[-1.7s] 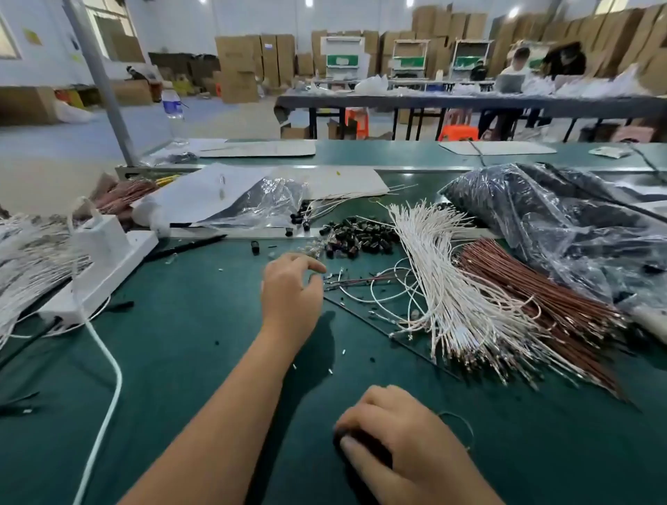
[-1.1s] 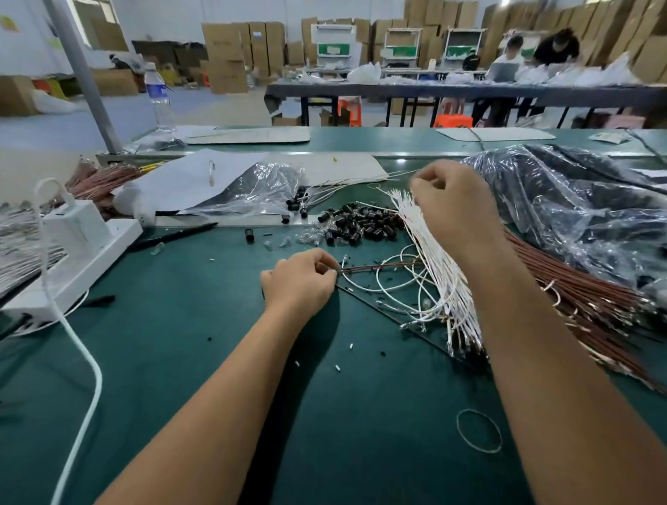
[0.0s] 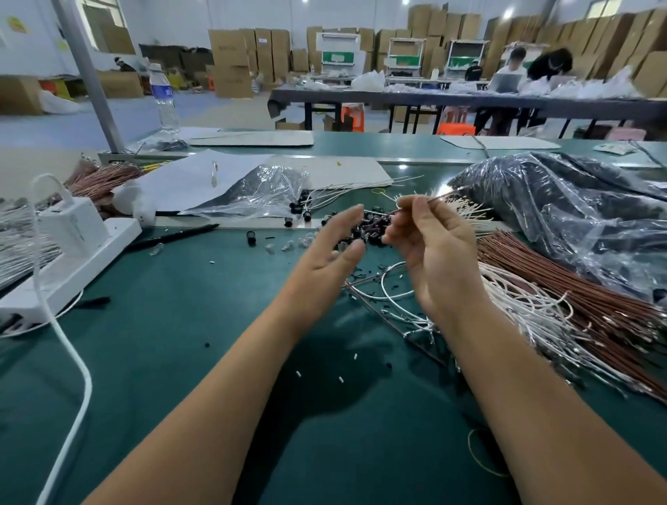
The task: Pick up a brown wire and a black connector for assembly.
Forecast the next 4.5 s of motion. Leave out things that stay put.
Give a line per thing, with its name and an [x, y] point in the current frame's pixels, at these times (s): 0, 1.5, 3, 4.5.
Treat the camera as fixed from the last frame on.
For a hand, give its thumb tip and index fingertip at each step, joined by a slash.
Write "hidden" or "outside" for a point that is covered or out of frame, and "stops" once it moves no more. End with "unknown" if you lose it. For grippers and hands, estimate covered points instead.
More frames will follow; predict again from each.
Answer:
brown wire: [419, 203] [409, 235] [402, 240] [322, 249]
black connector socket: hidden [329, 218] [338, 244] [339, 245]
left hand: [364, 246]/[371, 215] [326, 224]/[324, 221] [340, 255]/[342, 236] [316, 246]/[334, 237]
right hand: [414, 202]/[398, 203] [397, 234]/[387, 235] [371, 244]/[378, 242] [354, 248]/[356, 242]

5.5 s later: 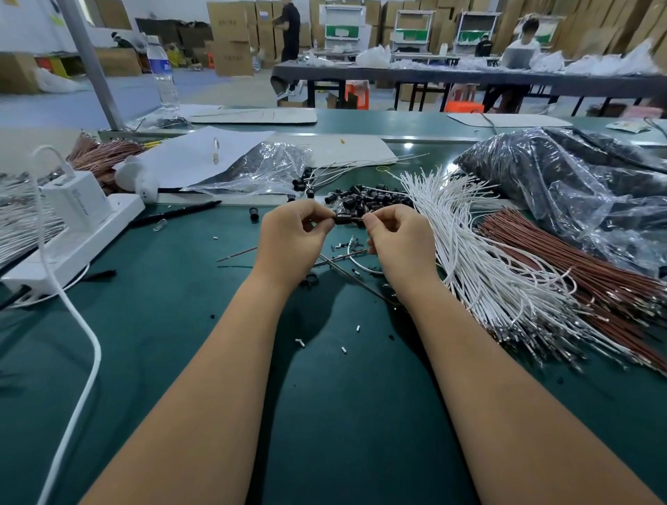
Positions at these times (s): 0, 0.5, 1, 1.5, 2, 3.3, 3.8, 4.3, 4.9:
brown wire: [276, 239] [279, 246] [275, 248] [273, 261] [270, 267] [268, 270] [268, 271] [263, 271] [262, 254]
black connector socket: [343, 220] [350, 224] [347, 226] [348, 227] [347, 226] [351, 235] [352, 237] [345, 223] [324, 201]
white wire: hidden hidden hidden hidden hidden hidden hidden [430, 199] [384, 214]
left hand: [329, 222]/[334, 218] [336, 228]/[340, 229] [332, 229]/[336, 230] [335, 233]/[340, 232] [337, 229]/[337, 234] [342, 231]/[344, 238] [343, 233]/[344, 241] [337, 221]/[341, 227] [323, 210]/[326, 209]
right hand: [365, 213]/[367, 218] [367, 221]/[367, 219] [371, 221]/[366, 219] [362, 223]/[359, 222] [362, 221]/[354, 218] [452, 235]/[444, 231] [442, 227]/[437, 228] [431, 193]/[421, 199] [390, 211]/[386, 215]

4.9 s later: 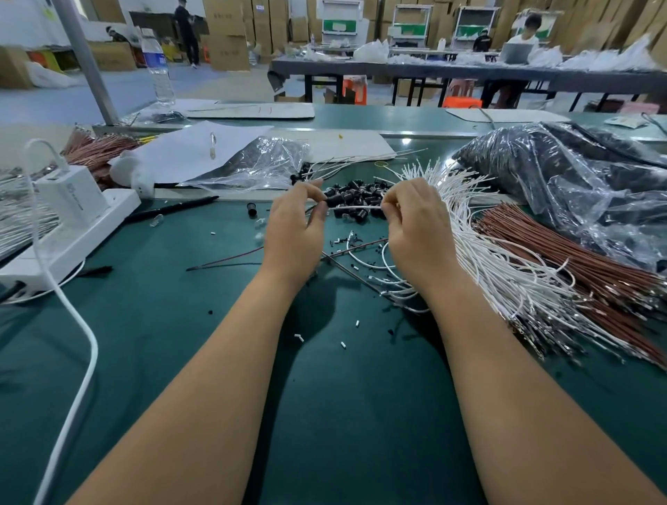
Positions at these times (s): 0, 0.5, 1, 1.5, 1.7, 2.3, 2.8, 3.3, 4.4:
brown wire: [261, 248] [258, 260] [261, 264] [265, 263] [257, 263] [257, 262] [260, 260] [287, 220] [279, 228]
black connector socket: [323, 195] [326, 197] [339, 210] [347, 211] [335, 208] [342, 218] [343, 219] [361, 206] [361, 207]
white wire: [384, 207] [375, 194] [377, 200] [382, 196] [380, 205] [385, 200] [375, 202] [353, 209] [345, 211]
left hand: [323, 203]/[326, 202] [315, 201]/[317, 201] [327, 214]/[329, 214] [339, 217]/[339, 217] [325, 213]/[328, 212] [331, 221]/[336, 222] [338, 223]/[341, 222] [276, 222]/[281, 218] [271, 230]/[278, 228]
right hand: [390, 204]/[386, 208] [362, 210]/[364, 214] [375, 208]/[366, 211] [354, 213]/[358, 214] [382, 202]/[383, 203] [378, 202]/[379, 204] [346, 217]/[344, 216] [366, 204]/[364, 206] [365, 203]/[361, 206]

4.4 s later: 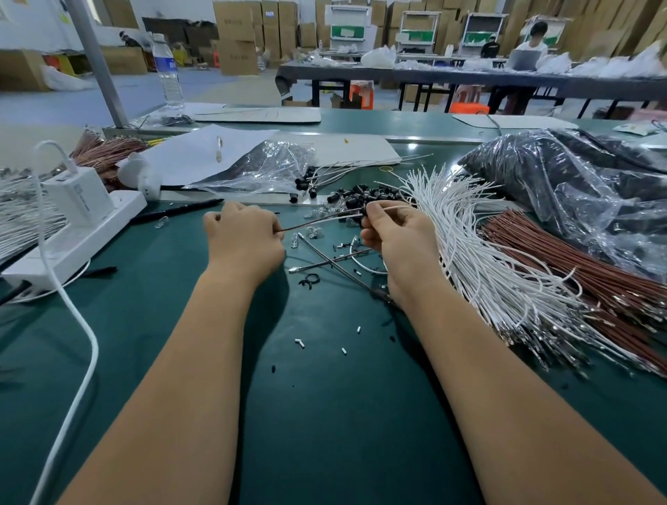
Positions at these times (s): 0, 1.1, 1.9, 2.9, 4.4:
brown wire: [283, 230] [265, 263] [269, 257] [257, 268] [256, 280]
black connector socket: [366, 211] [348, 229] [348, 222] stops
white wire: [349, 214] [300, 245] [254, 266] [221, 272] [214, 287]
left hand: [275, 233]/[282, 231] [339, 235]/[337, 248] [346, 234]/[349, 231] [336, 225]/[338, 234] [337, 227]/[340, 229]
right hand: [370, 207]/[366, 210] [354, 220]/[351, 225] [350, 222]/[353, 223] [370, 214]/[366, 214] [371, 216]/[366, 216]

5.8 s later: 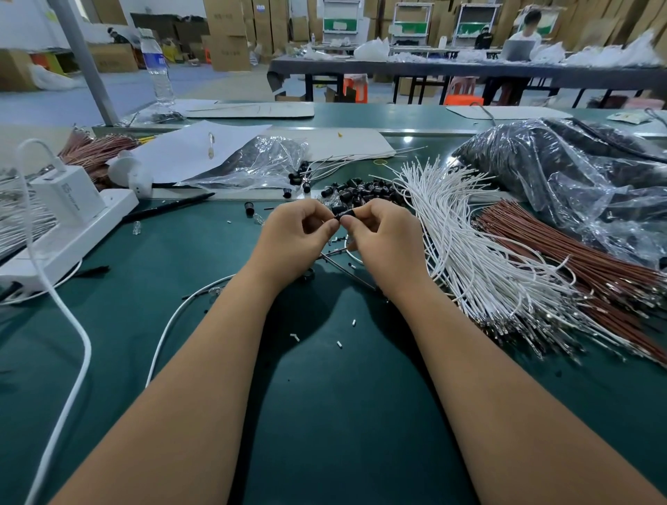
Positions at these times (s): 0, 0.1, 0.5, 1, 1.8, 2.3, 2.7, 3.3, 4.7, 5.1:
brown wire: [248, 278] [249, 278] [246, 280] [230, 276] [223, 277] [227, 275] [258, 271] [261, 271] [257, 273] [252, 274]
black connector socket: [343, 214] [345, 215] [323, 197] [293, 191] [286, 195] [295, 205] [325, 189] [334, 193] [340, 213] [338, 219]
white wire: [200, 292] [199, 293] [199, 289] [183, 293] [181, 293] [179, 291] [216, 292] [219, 290] [214, 289] [209, 289]
small clear bulb: hidden hidden hidden hidden hidden [329, 228] [341, 212] [342, 209] [352, 211] [351, 218]
left hand: [335, 223]/[334, 227] [336, 225]/[338, 226] [306, 204]/[313, 203] [281, 204]/[288, 202] [278, 200]/[281, 210] [286, 205]/[290, 216] [320, 194]/[322, 200] [330, 204]/[335, 209] [333, 215]/[334, 220] [330, 220]/[332, 219]
right hand: [344, 217]/[348, 222] [347, 217]/[350, 221] [358, 214]/[357, 209] [309, 271]/[301, 269] [316, 238]/[294, 219] [335, 232]/[327, 232] [348, 223]/[346, 212] [350, 212]/[345, 210] [355, 208]/[349, 205] [351, 213]/[350, 216]

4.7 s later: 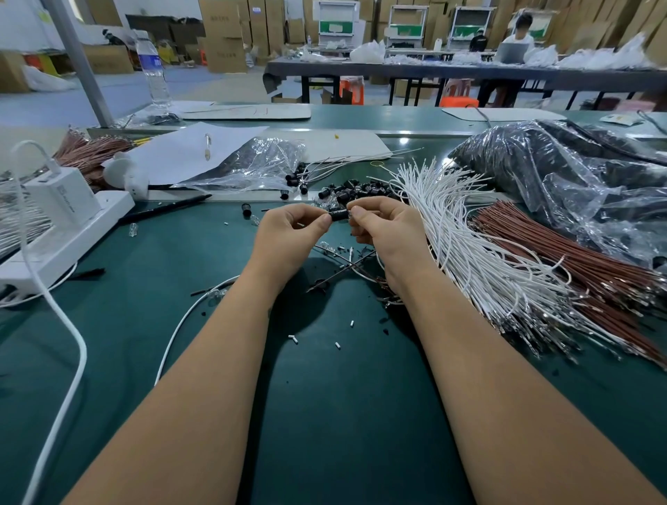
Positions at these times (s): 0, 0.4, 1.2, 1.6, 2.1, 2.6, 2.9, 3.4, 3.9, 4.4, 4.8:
black connector socket: [338, 214] [336, 220] [335, 227] [337, 221] [338, 209] [337, 214] [340, 211] [334, 211] [335, 204] [332, 199] [322, 195]
small clear bulb: [350, 212] [349, 219] [347, 226] [348, 219] [350, 208] [346, 207] [351, 207] [346, 206] [342, 196] [340, 192] [334, 188]
left hand: [330, 217]/[332, 222] [328, 221]/[330, 220] [327, 225]/[329, 229] [329, 222]/[331, 230] [327, 213]/[331, 217] [330, 217]/[335, 223] [329, 215]/[333, 220] [325, 215]/[328, 218] [329, 206]/[333, 218] [324, 204]/[328, 213] [314, 202]/[316, 193]
right hand: [352, 209]/[347, 207] [349, 214]/[348, 218] [344, 223]/[344, 228] [353, 210]/[343, 218] [350, 206]/[340, 205] [345, 199]/[342, 208] [353, 200]/[347, 204] [353, 200]/[339, 205] [334, 206]/[343, 206] [342, 206]/[339, 196] [359, 195]/[342, 189]

